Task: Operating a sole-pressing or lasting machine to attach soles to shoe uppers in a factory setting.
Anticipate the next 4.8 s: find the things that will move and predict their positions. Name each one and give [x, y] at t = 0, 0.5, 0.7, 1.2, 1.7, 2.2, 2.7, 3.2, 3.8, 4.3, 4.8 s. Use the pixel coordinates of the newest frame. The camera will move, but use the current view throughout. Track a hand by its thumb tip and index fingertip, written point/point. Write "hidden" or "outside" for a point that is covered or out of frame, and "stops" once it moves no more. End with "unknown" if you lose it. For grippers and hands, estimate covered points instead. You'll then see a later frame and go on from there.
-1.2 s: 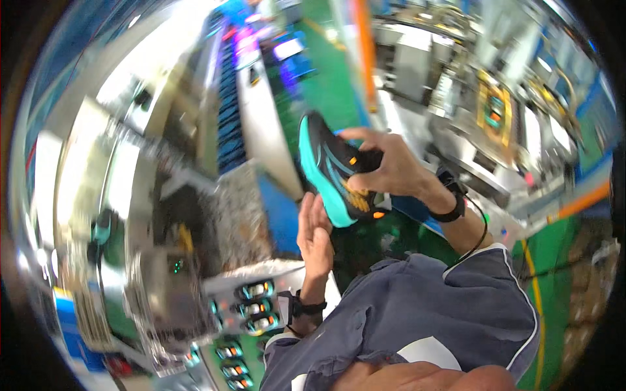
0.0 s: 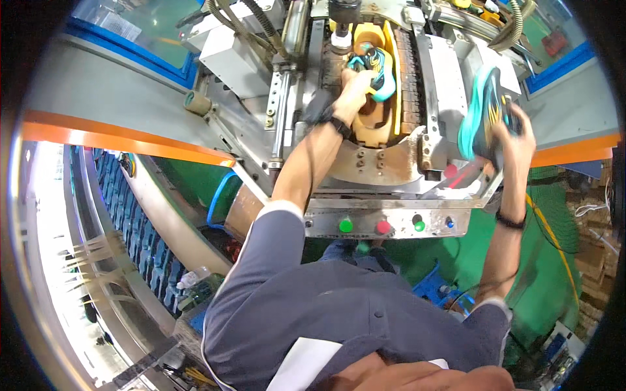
black sneaker with teal and yellow sole: [484, 115] [380, 68] [376, 68] [370, 83] [370, 83] hidden hidden hidden hidden hidden hidden
black sneaker with teal and yellow sole: [373, 70] [231, 224] [240, 275] [291, 321] [300, 377] outside outside outside outside stops
black sneaker with teal and yellow sole: hidden hidden hidden hidden hidden hidden hidden outside outside [194, 356] [200, 362]
left hand: [376, 73]/[369, 71] [253, 255]/[244, 233] [261, 289]/[251, 276] [306, 308]/[302, 302] [307, 359]/[310, 357] [293, 386]/[292, 386] outside outside outside [187, 361]/[183, 360] [211, 349]/[194, 359]
right hand: [498, 123]/[509, 107] [373, 58]/[384, 51] [370, 55]/[384, 43] [328, 206]/[327, 202] [322, 193]/[324, 187] [202, 286]/[195, 275] [168, 272]/[171, 259] [177, 306]/[183, 295] [178, 320]/[177, 315] [204, 354]/[183, 342] [198, 355]/[178, 349]

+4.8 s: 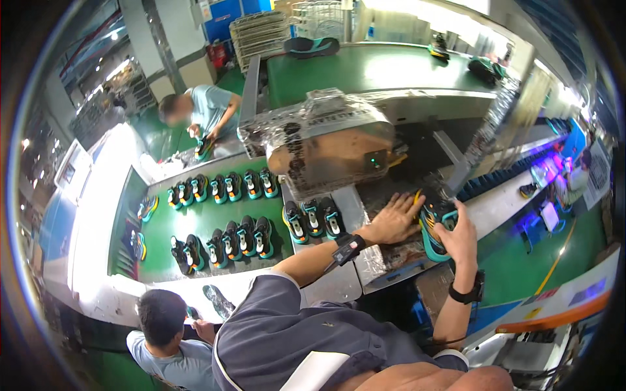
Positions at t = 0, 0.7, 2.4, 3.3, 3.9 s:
black sneaker with teal and yellow sole: hidden hidden hidden [460, 355] [359, 341]
black sneaker with teal and yellow sole: [437, 225] [441, 220] hidden outside outside
left hand: [418, 227]/[422, 195] [427, 233]/[426, 199] outside [447, 362]/[451, 351] [349, 343]/[349, 337]
right hand: [439, 224]/[455, 201] [452, 220]/[463, 197] unknown

